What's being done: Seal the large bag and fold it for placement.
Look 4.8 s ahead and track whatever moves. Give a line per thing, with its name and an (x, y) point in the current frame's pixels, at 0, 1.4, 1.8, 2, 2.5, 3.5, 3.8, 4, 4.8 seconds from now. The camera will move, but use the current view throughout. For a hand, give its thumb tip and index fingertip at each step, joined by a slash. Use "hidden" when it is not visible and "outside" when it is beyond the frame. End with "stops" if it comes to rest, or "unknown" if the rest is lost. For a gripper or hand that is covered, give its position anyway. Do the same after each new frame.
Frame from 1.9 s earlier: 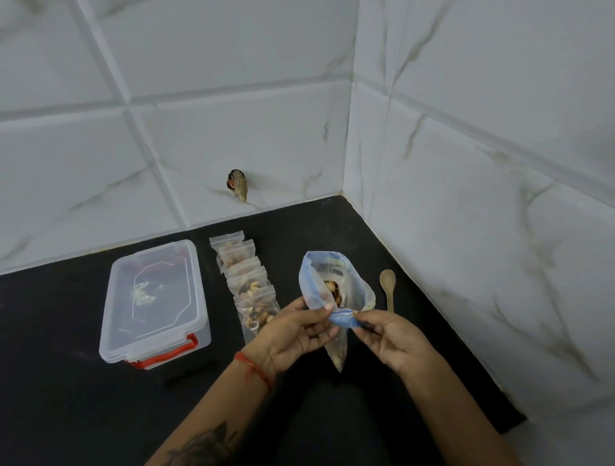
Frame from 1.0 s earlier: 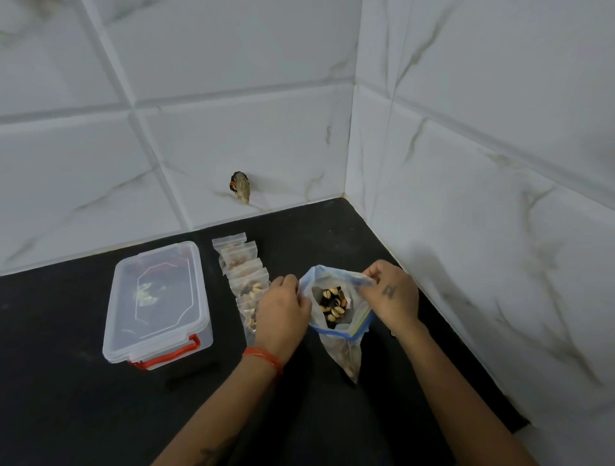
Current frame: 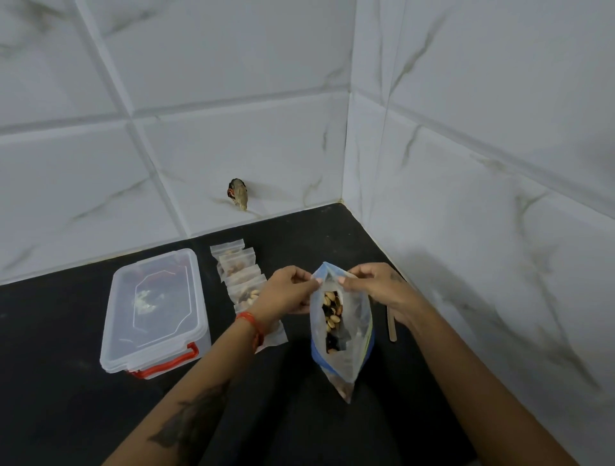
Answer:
large clear zip bag of nuts with blue seal: (340, 328) (333, 334) (329, 335) (329, 335) (335, 329) stops
left hand: (321, 279)/(317, 279) (329, 278)/(328, 274) (327, 287)/(328, 275) (325, 283)/(326, 276) (323, 282)/(319, 278) (339, 303)/(332, 294) (334, 302)/(323, 295) (336, 308)/(323, 300) (326, 350)/(319, 331)
right hand: (336, 281)/(338, 284) (352, 277)/(342, 270) (339, 270)/(334, 265) (339, 280)/(332, 269) (335, 260)/(343, 260) (347, 284)/(350, 280) (340, 269)/(355, 271) (341, 290)/(356, 289) (343, 329)/(350, 325)

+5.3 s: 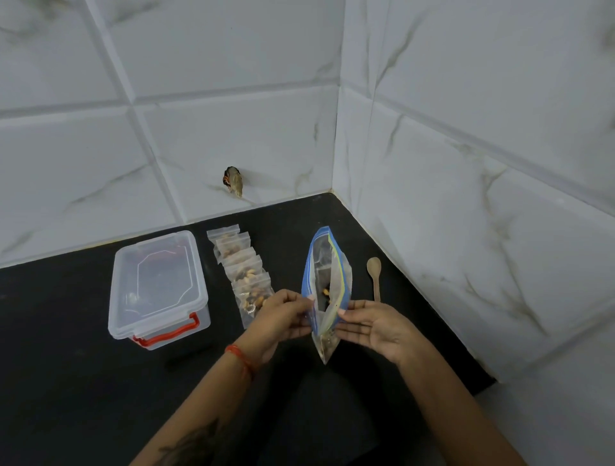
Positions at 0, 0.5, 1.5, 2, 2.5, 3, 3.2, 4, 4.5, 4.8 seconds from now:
large clear zip bag of nuts with blue seal: (327, 293) (326, 290) (322, 286) (325, 285) (338, 282) (340, 277) (343, 276) (333, 272) (311, 243) (319, 283)
left hand: (315, 300)/(312, 302) (313, 302)/(307, 301) (288, 269)/(304, 290) (313, 330)/(310, 306) (302, 328)/(312, 302) (301, 325)/(307, 307) (302, 325)/(310, 307) (298, 250)/(293, 229) (267, 231)/(260, 219) (279, 296)/(277, 270)
right hand: (335, 313)/(334, 309) (339, 303)/(341, 298) (326, 302)/(322, 291) (328, 284)/(331, 283) (345, 226)/(354, 208) (386, 212)/(379, 212) (385, 259)/(345, 209) (353, 225)/(350, 227) (371, 225)/(357, 219) (379, 282)/(365, 273)

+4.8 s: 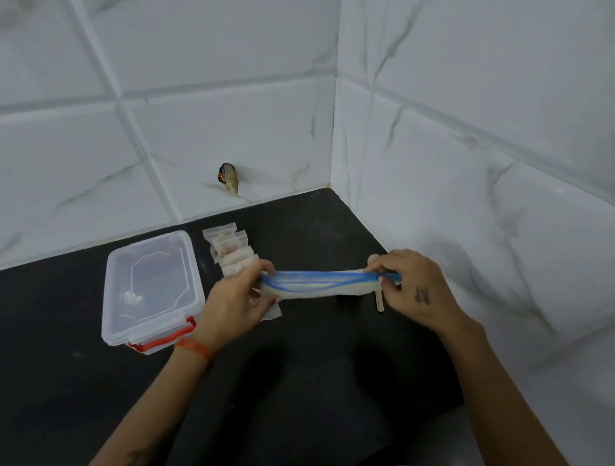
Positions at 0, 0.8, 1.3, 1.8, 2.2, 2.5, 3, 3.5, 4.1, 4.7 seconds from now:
large clear zip bag of nuts with blue seal: (320, 283) (320, 302) (315, 304) (318, 303) (318, 304) (320, 304) (322, 310) (322, 321) (320, 323) (322, 326)
left hand: (278, 297)/(276, 272) (283, 314)/(289, 312) (281, 326)/(281, 284) (290, 311)/(287, 307) (288, 313)/(287, 308) (286, 315)/(287, 308) (281, 325)/(282, 316) (277, 333)/(278, 335) (281, 340)/(276, 319) (300, 336)/(308, 331)
right hand: (381, 282)/(367, 273) (342, 319)/(349, 275) (310, 315)/(307, 310) (327, 313)/(328, 307) (344, 315)/(344, 306) (350, 322)/(349, 303) (367, 320)/(369, 313) (361, 333)/(380, 326) (325, 351)/(321, 350) (331, 350)/(329, 340)

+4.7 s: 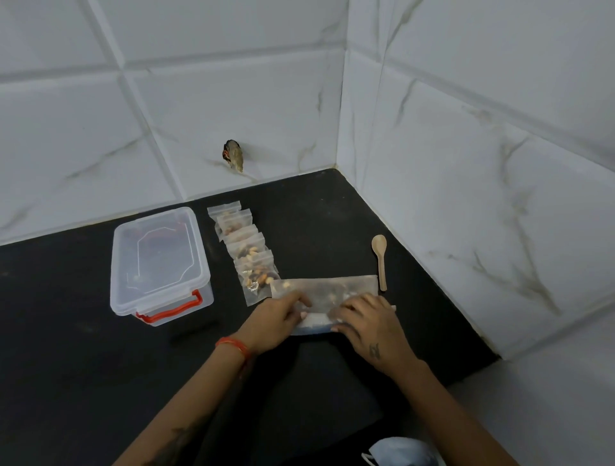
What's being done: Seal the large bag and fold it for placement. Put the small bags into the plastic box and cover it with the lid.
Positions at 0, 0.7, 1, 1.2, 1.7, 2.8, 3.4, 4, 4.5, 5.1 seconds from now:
large clear zip bag of nuts with blue seal: (325, 303) (326, 303) (322, 309) (325, 306) (322, 306) (335, 295) (346, 241) (344, 241) (330, 237) (310, 255)
left hand: (303, 312)/(311, 307) (309, 314)/(317, 307) (309, 326)/(312, 317) (310, 310)/(312, 295) (308, 303)/(310, 294) (313, 289)/(327, 275) (328, 239)/(341, 233) (345, 250)/(346, 230) (281, 229)/(286, 223) (154, 321)/(105, 247)
right hand: (334, 325)/(331, 316) (337, 314)/(333, 311) (332, 313)/(333, 309) (329, 331)/(331, 305) (334, 301)/(332, 303) (352, 303)/(345, 288) (351, 257)/(353, 247) (334, 263)/(347, 246) (323, 231)/(322, 223) (162, 308)/(153, 280)

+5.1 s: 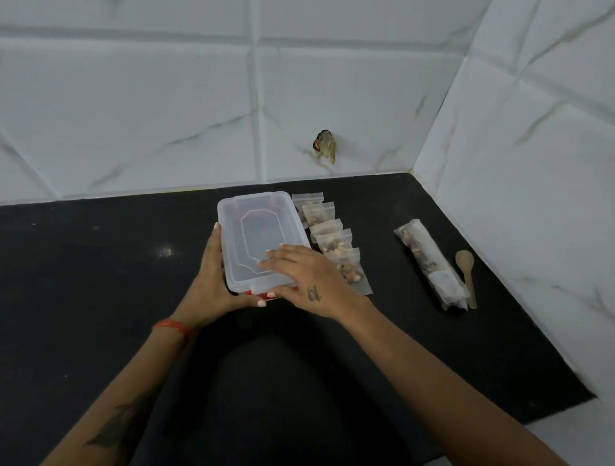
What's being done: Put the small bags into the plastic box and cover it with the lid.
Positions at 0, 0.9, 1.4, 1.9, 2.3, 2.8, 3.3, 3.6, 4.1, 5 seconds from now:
clear plastic box lid: (263, 240) (280, 201) (250, 277) (259, 334) (267, 359) stops
pair of small zip bags of nuts: (346, 262) (346, 262) (346, 262) (346, 262) (346, 262) (346, 262) (342, 265) (341, 262) (340, 260) (262, 242)
left hand: (268, 304)/(224, 222) (260, 290)/(220, 228) (178, 222)/(228, 252) (200, 314)/(208, 281) (231, 337)/(224, 305) (237, 310)/(223, 290) (265, 242)/(241, 214) (260, 242)/(234, 215) (265, 246)/(247, 220) (248, 225)/(230, 208)
right hand: (273, 291)/(263, 261) (302, 222)/(297, 201) (339, 306)/(315, 280) (323, 319)/(318, 278) (306, 335)/(312, 304) (306, 329)/(306, 310) (352, 259)/(344, 248) (346, 249)/(343, 249) (347, 242)/(344, 244) (247, 233)/(242, 219)

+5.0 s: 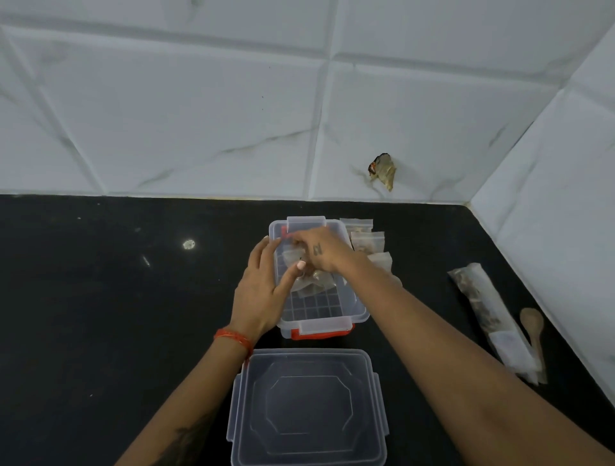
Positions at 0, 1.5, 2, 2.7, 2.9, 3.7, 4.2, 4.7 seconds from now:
pair of small zip bags of nuts: (309, 274) (310, 261) stops
pair of small zip bags of nuts: (372, 252) (370, 253) (393, 247) (311, 289) (315, 295) (315, 295) (315, 295) hidden
single small zip bag of nuts: (357, 228) (357, 228) (357, 228) (357, 228) (359, 231) (366, 241) (319, 283) (314, 296)
left hand: (301, 258)/(280, 233) (318, 272)/(298, 238) (311, 264)/(295, 237) (292, 257)/(286, 243) (306, 263)/(289, 235) (299, 251)/(275, 225) (291, 276)/(276, 255) (286, 285)/(271, 261)
right hand: (291, 258)/(287, 241) (381, 236)/(378, 235) (410, 237)/(412, 234) (321, 278)/(310, 261) (346, 243)/(339, 229) (372, 247)/(372, 246) (336, 288)/(343, 274) (338, 283)/(337, 279)

